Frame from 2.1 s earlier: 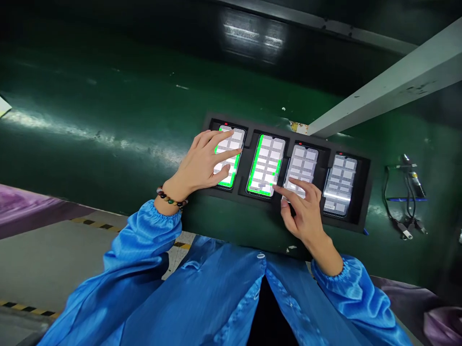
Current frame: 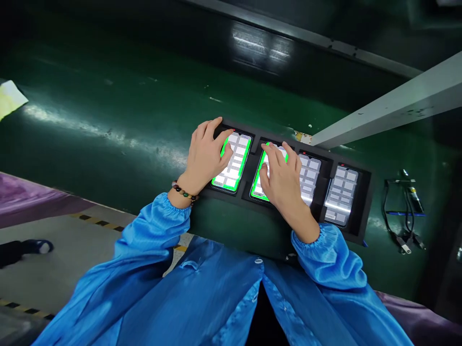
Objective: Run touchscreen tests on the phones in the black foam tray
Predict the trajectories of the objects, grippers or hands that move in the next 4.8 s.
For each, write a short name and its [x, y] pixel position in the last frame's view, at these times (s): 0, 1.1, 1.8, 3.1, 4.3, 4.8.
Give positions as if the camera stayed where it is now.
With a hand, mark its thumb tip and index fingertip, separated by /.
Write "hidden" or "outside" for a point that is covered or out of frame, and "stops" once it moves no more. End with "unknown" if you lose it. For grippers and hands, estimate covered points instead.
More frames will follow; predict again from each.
left hand: [230, 144]/[235, 133] [229, 167]/[237, 159] [214, 184]/[221, 177] [218, 175]/[224, 165] [223, 166]/[228, 160] [223, 161]/[228, 154]
right hand: [268, 166]/[263, 146] [273, 196]/[265, 177] [272, 208]/[264, 195] [284, 193]/[275, 179] [288, 185]/[281, 170] [290, 178]/[282, 164]

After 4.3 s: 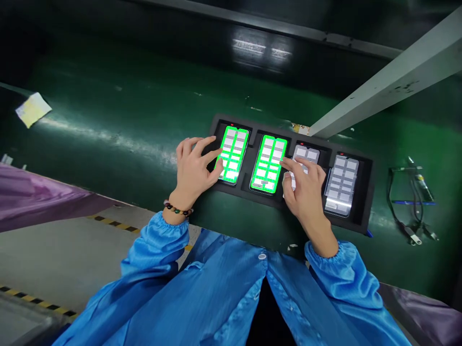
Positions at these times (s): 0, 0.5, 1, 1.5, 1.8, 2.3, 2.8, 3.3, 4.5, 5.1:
left hand: [222, 159]/[227, 154] [222, 155]/[227, 148] [227, 148]/[233, 143] [230, 146]/[236, 140] [234, 143]/[239, 133] [218, 164]/[225, 157] [219, 160]/[223, 148] [219, 160]/[223, 148] [215, 168]/[224, 170] [239, 151]/[244, 138]
right hand: [286, 175]/[279, 161] [288, 168]/[280, 155] [287, 159]/[279, 147] [282, 160]/[275, 148] [281, 160]/[275, 146] [282, 160]/[275, 148] [287, 159]/[278, 146] [288, 155]/[282, 141] [282, 183]/[274, 171] [281, 181]/[274, 169]

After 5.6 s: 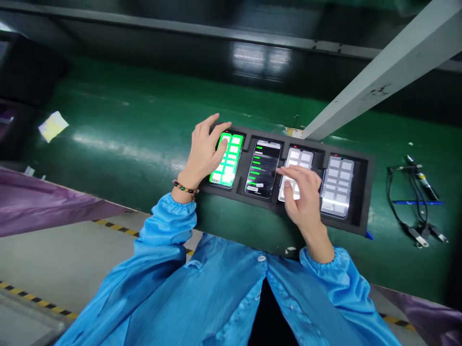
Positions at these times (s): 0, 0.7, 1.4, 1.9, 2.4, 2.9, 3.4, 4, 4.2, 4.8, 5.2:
left hand: [228, 141]/[232, 128] [289, 161]/[292, 149] [288, 187]/[290, 174] [293, 181]/[295, 167] [294, 179]/[294, 164] [286, 215]/[291, 198] [282, 208]/[289, 204] [286, 205]/[284, 199] [288, 209]/[285, 202] [297, 216]/[302, 207] [294, 208]/[304, 204]
right hand: [289, 182]/[282, 170] [341, 170]/[335, 160] [334, 199]/[326, 189] [334, 190]/[327, 179] [333, 191]/[327, 179] [329, 225]/[322, 218] [345, 228]/[338, 221] [352, 230]/[348, 224] stops

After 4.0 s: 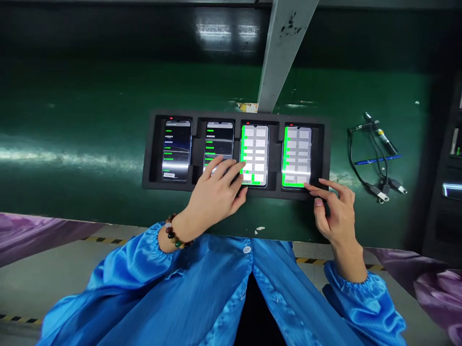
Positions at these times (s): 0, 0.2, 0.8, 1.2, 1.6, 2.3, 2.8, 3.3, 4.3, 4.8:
left hand: [244, 188]/[245, 182] [246, 192]/[245, 185] [258, 196]/[264, 187] [255, 189]/[266, 183] [256, 175]/[269, 165] [258, 142]/[269, 129] [240, 132]/[245, 132] [245, 135]/[250, 132] [249, 157]/[256, 148] [247, 184]/[256, 179]
right hand: [315, 200]/[310, 195] [315, 200]/[310, 195] [317, 199]/[311, 194] [318, 198]/[310, 193] [318, 180]/[311, 170] [317, 145]/[312, 134] [294, 142]/[286, 133] [307, 142]/[299, 135] [306, 169]/[296, 159] [306, 195]/[295, 186]

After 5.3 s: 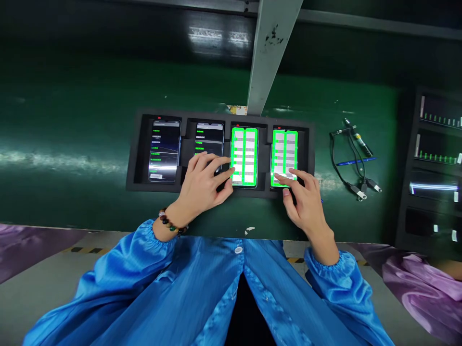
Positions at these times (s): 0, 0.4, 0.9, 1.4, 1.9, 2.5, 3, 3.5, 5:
left hand: [229, 180]/[238, 174] [242, 182]/[251, 175] [243, 175]/[250, 168] [232, 174]/[239, 169] [244, 177]/[254, 171] [246, 161]/[256, 150] [241, 151]/[250, 141] [244, 153]/[245, 145] [232, 166]/[241, 157]
right hand: [287, 191]/[276, 177] [297, 189]/[287, 176] [300, 179]/[291, 168] [287, 183]/[275, 172] [302, 185]/[293, 175] [302, 161]/[292, 152] [290, 153]/[282, 146] [304, 154]/[295, 148] [300, 172]/[291, 163]

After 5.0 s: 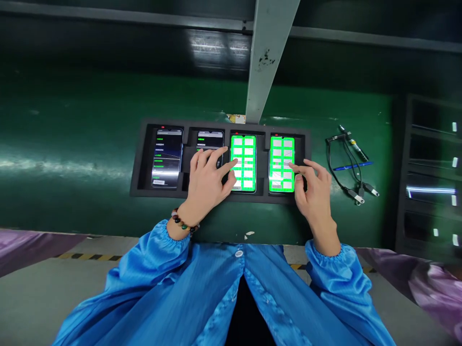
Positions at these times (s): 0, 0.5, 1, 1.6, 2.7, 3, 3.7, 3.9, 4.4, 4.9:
left hand: [232, 172]/[240, 163] [223, 166]/[228, 156] [147, 154]/[146, 141] [148, 146]/[138, 132] [196, 158]/[205, 150] [155, 154]/[167, 151] [167, 153]/[181, 149] [154, 150]/[165, 146] [194, 159]/[207, 152] [187, 156]/[199, 146]
right hand: [297, 177]/[288, 169] [304, 175]/[297, 165] [286, 176]/[276, 166] [302, 168]/[303, 152] [291, 170]/[286, 156] [256, 173]/[244, 163] [282, 166]/[273, 154] [300, 174]/[289, 164] [298, 174]/[288, 166] [291, 177]/[279, 172]

